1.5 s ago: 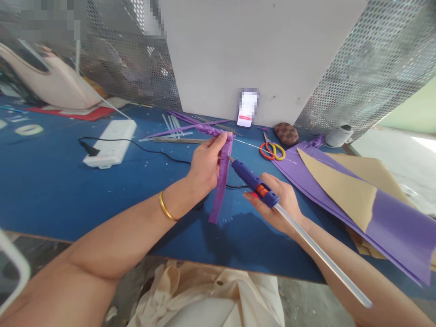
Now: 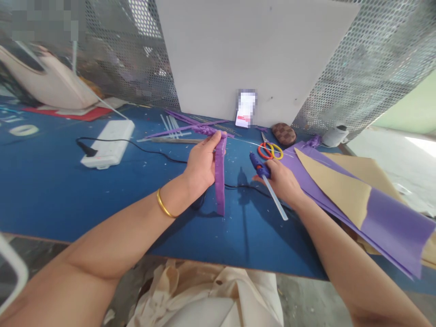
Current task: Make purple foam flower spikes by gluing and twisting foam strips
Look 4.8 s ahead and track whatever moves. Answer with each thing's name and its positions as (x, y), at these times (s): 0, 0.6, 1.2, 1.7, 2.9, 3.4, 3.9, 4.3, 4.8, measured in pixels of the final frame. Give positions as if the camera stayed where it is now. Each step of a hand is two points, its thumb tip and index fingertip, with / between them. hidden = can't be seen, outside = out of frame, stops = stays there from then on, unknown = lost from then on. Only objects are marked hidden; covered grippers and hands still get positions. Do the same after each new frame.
purple foam flower spike with strip and wire stem: (221, 145) (238, 150) (266, 172) (257, 167) (261, 173) (259, 176) (254, 172) (251, 171) (252, 167)
left hand: (223, 130)/(226, 136) (241, 142)/(245, 143) (276, 167)/(278, 169) (263, 163)/(263, 165) (261, 176)/(261, 178) (262, 177)/(260, 181) (261, 177)/(259, 180) (259, 178)/(257, 179) (260, 169)/(258, 169)
right hand: (256, 177)/(263, 172) (269, 169)/(266, 161) (277, 156)/(260, 160) (259, 156)/(253, 157) (265, 162)/(260, 165) (254, 167)/(262, 165) (248, 167)/(263, 165) (245, 169)/(259, 166) (257, 161)/(249, 155)

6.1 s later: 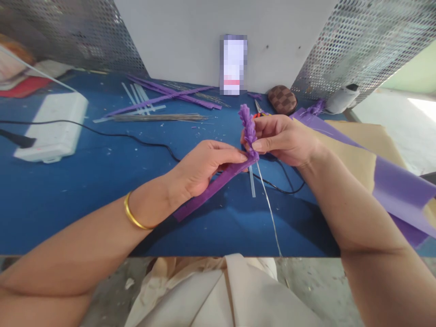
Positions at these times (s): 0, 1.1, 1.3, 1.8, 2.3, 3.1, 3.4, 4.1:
purple foam flower spike with strip and wire stem: (251, 153) (242, 151) (244, 150) (248, 155) (249, 154) (250, 158) (245, 151) (243, 152)
left hand: (250, 157)/(251, 161) (250, 155)/(248, 154) (250, 153)/(250, 151) (254, 158)/(253, 155) (253, 158)/(254, 157) (251, 159)/(251, 163) (253, 159)/(248, 164) (248, 156)/(248, 154)
right hand: (251, 147)/(248, 143) (240, 141)/(239, 141) (247, 147)/(237, 135) (251, 153)/(241, 140) (251, 153)/(244, 144) (247, 156)/(250, 147) (240, 156)/(248, 144) (246, 151)/(238, 139)

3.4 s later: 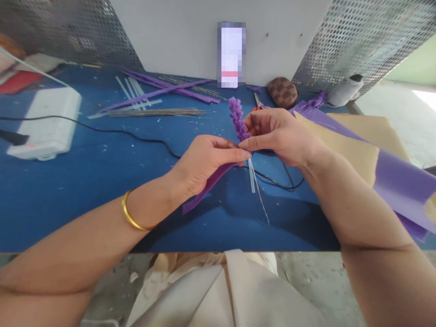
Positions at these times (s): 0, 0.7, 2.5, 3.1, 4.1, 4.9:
purple foam flower spike with strip and wire stem: (244, 145) (241, 146) (249, 151) (242, 145) (216, 115) (220, 112)
left hand: (252, 153)/(247, 159) (246, 150)/(247, 148) (244, 153)/(247, 162) (249, 155)/(246, 163) (225, 117)/(227, 119) (226, 115)/(223, 114)
right hand: (238, 150)/(247, 138) (244, 145)/(236, 132) (246, 146)/(255, 139) (238, 146)/(251, 139) (230, 138)/(231, 143) (240, 134)/(229, 118)

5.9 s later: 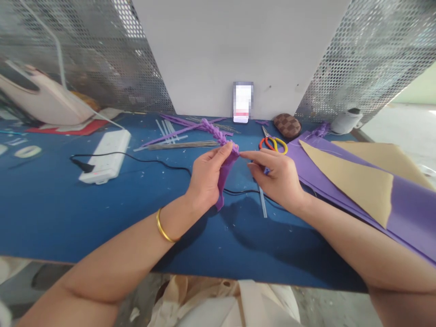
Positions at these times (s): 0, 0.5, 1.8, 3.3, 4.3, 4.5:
blue hot glue gun: (262, 170) (262, 170) (262, 170) (267, 194) (267, 197) (268, 199)
purple foam flower spike with strip and wire stem: (233, 151) (240, 156) (234, 153) (225, 157) (232, 160) (231, 160)
left hand: (237, 146)/(237, 147) (242, 153)/(241, 153) (242, 149)/(242, 151) (228, 150)/(231, 152) (234, 153)/(237, 155) (234, 152)/(237, 154)
right hand: (255, 165)/(240, 155) (248, 161)/(244, 161) (256, 163)/(249, 163) (260, 202)/(261, 195) (259, 207)/(268, 201) (259, 208)/(268, 203)

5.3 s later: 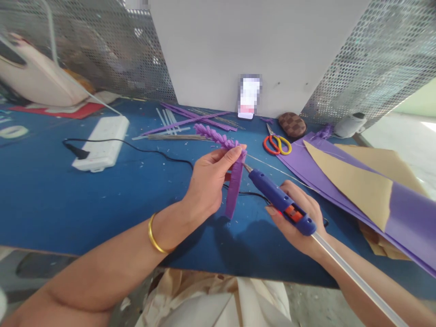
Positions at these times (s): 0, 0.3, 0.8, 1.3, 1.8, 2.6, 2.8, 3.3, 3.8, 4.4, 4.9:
blue hot glue gun: (281, 201) (281, 202) (279, 204) (278, 207) (274, 209) (271, 211) (269, 211) (270, 176) (265, 170) (267, 185) hidden
purple foam flower spike with strip and wire stem: (240, 154) (240, 153) (238, 153) (235, 151) (233, 150) (230, 149) (230, 149) (229, 149) (240, 157) (258, 171) (262, 175)
left hand: (245, 146)/(246, 148) (244, 145)/(245, 147) (242, 144)/(243, 146) (240, 143)/(240, 144) (238, 141)/(238, 142) (235, 139)/(236, 142) (233, 139)/(235, 142) (235, 141)/(236, 144) (246, 149)/(247, 153) (267, 168)/(267, 173) (271, 178)/(269, 180)
right hand: (269, 207)/(277, 204) (265, 210)/(277, 207) (265, 209)/(277, 209) (264, 211)/(276, 210) (262, 212)/(272, 210) (263, 215)/(270, 214) (265, 213)/(271, 213) (276, 184)/(270, 174) (275, 179)/(269, 167) (262, 157)/(256, 169) (265, 170)/(258, 168)

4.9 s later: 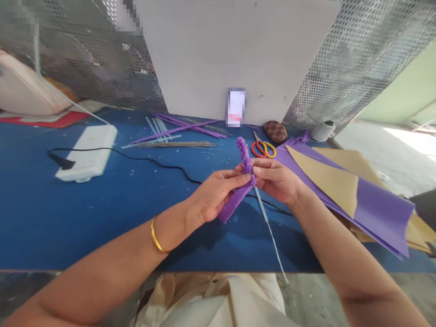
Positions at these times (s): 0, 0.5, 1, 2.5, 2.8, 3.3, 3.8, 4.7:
purple foam flower spike with strip and wire stem: (249, 175) (255, 176) (254, 183) (252, 179) (254, 180) (252, 179) (248, 173) (248, 177)
left hand: (256, 177)/(255, 179) (254, 175)/(256, 189) (256, 185)/(256, 193) (254, 182)/(252, 187) (252, 181)/(255, 186) (251, 182)/(249, 193) (252, 186)/(249, 190) (254, 184)/(254, 186)
right hand: (251, 170)/(245, 169) (256, 164)/(251, 172) (249, 173)/(251, 182) (252, 176)/(247, 177) (254, 175)/(250, 179) (248, 178)/(253, 181) (241, 177)/(249, 178) (251, 176)/(249, 179)

